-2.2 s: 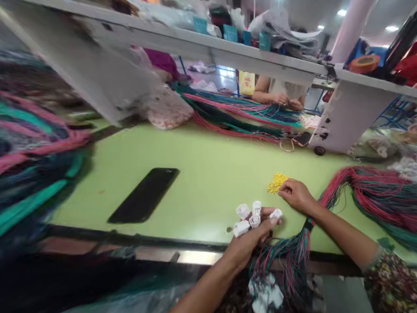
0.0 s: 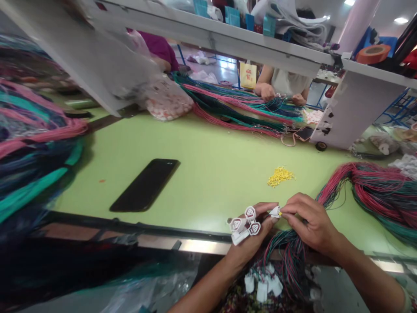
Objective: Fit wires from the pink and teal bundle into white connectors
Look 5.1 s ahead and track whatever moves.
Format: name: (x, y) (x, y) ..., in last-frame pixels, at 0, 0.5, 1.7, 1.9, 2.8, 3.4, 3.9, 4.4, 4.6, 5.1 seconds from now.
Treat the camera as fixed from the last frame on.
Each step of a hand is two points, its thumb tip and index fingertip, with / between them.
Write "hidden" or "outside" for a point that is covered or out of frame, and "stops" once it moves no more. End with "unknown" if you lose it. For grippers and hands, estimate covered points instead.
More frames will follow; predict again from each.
white plastic connector: (255, 228) (255, 229) (256, 233) (258, 235) (262, 211) (281, 212) (277, 209) (274, 208) stops
white plastic connector: (250, 213) (250, 215) (249, 220) (252, 222) (260, 197) (255, 204) (253, 198) (250, 199) (249, 200) (246, 199)
white plastic connector: (237, 224) (237, 227) (239, 235) (241, 239) (251, 203) (241, 208) (240, 205) (237, 204) (236, 206) (232, 206)
white plastic connector: (240, 237) (241, 238) (242, 245) (244, 248) (248, 220) (242, 222) (241, 220) (238, 220) stops
left hand: (276, 217)/(277, 207) (276, 216)/(278, 206) (273, 214)/(274, 205) (271, 216)/(275, 206) (275, 199)/(278, 197) (280, 217)/(278, 210) (278, 215)/(277, 207) (276, 213)/(275, 207) stops
right hand: (286, 214)/(278, 217) (285, 213)/(279, 215) (278, 206)/(279, 207) (277, 206)/(279, 207) (267, 271)/(266, 269) (286, 219)/(282, 210) (288, 187)/(282, 186) (281, 185)/(279, 187) (281, 190)/(284, 195) (279, 196)/(281, 195)

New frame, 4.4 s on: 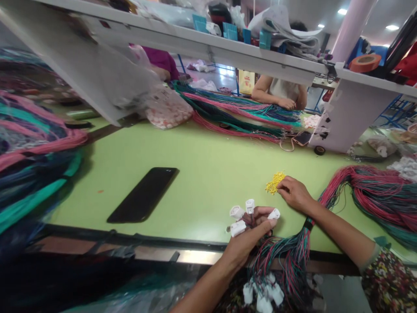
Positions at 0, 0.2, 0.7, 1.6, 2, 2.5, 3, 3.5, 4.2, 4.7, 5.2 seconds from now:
white plastic connector: (274, 215) (273, 215) (271, 214) (275, 218) (276, 220) (276, 219) (284, 218) hidden hidden hidden hidden
white plastic connector: (250, 206) (248, 207) (246, 207) (249, 219) (251, 224) (251, 228) (250, 209) (272, 219) (279, 217) (272, 216) (267, 209)
white plastic connector: (237, 212) (235, 214) (232, 214) (235, 233) (236, 241) (238, 246) (235, 220) (265, 233) (246, 223) (236, 222) (233, 215)
white plastic connector: (238, 229) (237, 230) (235, 230) (241, 245) (242, 251) (243, 254) (237, 234) (255, 243) (244, 237) (238, 236) (236, 230)
left hand: (276, 220)/(275, 214) (275, 221)/(274, 215) (273, 219)/(273, 214) (275, 224)/(276, 214) (275, 226)/(278, 216) (274, 224)/(278, 216) (274, 218)/(275, 207) (283, 222)/(288, 229) (278, 223)/(279, 216) (273, 220)/(273, 216) (268, 212)/(268, 210)
right hand: (280, 190)/(279, 193) (281, 196)/(284, 201) (279, 202)/(281, 201) (285, 220)/(278, 219) (283, 220)/(280, 220) (279, 218)/(282, 216) (285, 226)/(282, 218) (279, 234)/(279, 218) (282, 198)/(279, 197) (282, 196)/(276, 198) (279, 203)/(277, 204)

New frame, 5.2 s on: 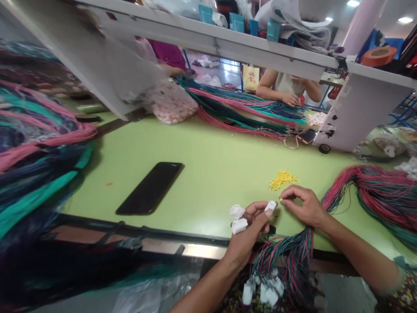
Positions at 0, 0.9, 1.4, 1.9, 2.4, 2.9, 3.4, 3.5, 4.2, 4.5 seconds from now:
white plastic connector: (270, 207) (272, 206) (273, 205) (278, 212) (280, 214) (279, 214) (281, 214) (282, 212) hidden hidden
white plastic connector: (237, 211) (239, 213) (240, 211) (240, 224) (242, 227) (243, 229) (245, 226) (247, 220) (274, 210) (288, 215)
white plastic connector: (239, 226) (241, 228) (242, 224) (244, 236) (248, 239) (248, 239) (249, 238) (251, 233) (265, 223) (269, 245)
left hand: (272, 210)/(272, 208) (273, 210)/(275, 208) (274, 208)/(275, 207) (278, 219)/(279, 209) (279, 220)/(281, 211) (280, 220)/(281, 211) (282, 220)/(283, 211) (282, 219)/(283, 209) (285, 211)/(290, 203) (295, 229)/(298, 212)
right hand: (282, 201)/(280, 202) (284, 210)/(276, 205) (284, 209)/(281, 207) (288, 214)/(284, 216) (286, 215)/(284, 215) (287, 216)/(285, 216) (283, 214)/(282, 211) (282, 217)/(283, 209) (280, 240)/(279, 231) (291, 220)/(288, 212)

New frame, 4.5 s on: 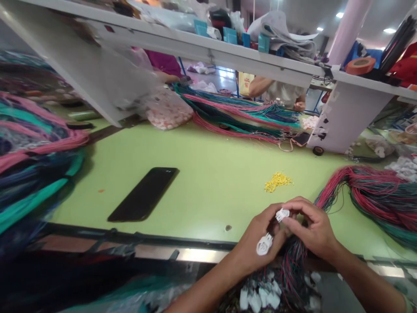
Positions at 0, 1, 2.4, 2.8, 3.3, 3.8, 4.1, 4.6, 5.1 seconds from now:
white plastic connector: (264, 245) (253, 221) (245, 231) (247, 234) (241, 219) (265, 209) (275, 209) (281, 209) (277, 200)
left hand: (289, 228)/(292, 212) (283, 214)/(282, 212) (278, 217)/(279, 207) (279, 218)/(283, 209) (267, 201)/(276, 200) (282, 200)/(285, 200) (285, 212)/(289, 206) (285, 214)/(287, 208) (279, 208)/(278, 200)
right hand: (285, 219)/(281, 211) (294, 186)/(293, 189) (286, 212)/(280, 211) (283, 212)/(283, 204) (286, 229)/(287, 217) (259, 256)/(255, 250) (276, 211)/(269, 207) (286, 209)/(284, 207) (297, 187)/(292, 187)

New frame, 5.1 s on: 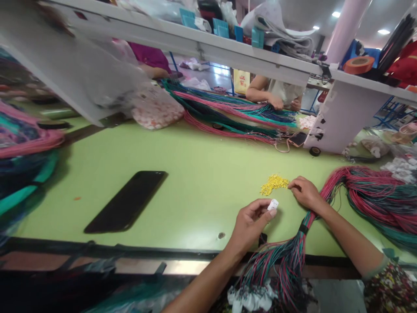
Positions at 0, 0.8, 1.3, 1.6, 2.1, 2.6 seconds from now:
right hand: (293, 189)/(288, 189) (284, 192)/(283, 193) (281, 206)/(274, 207) (281, 207)/(273, 208) (281, 208)/(274, 210) (279, 206)/(277, 207)

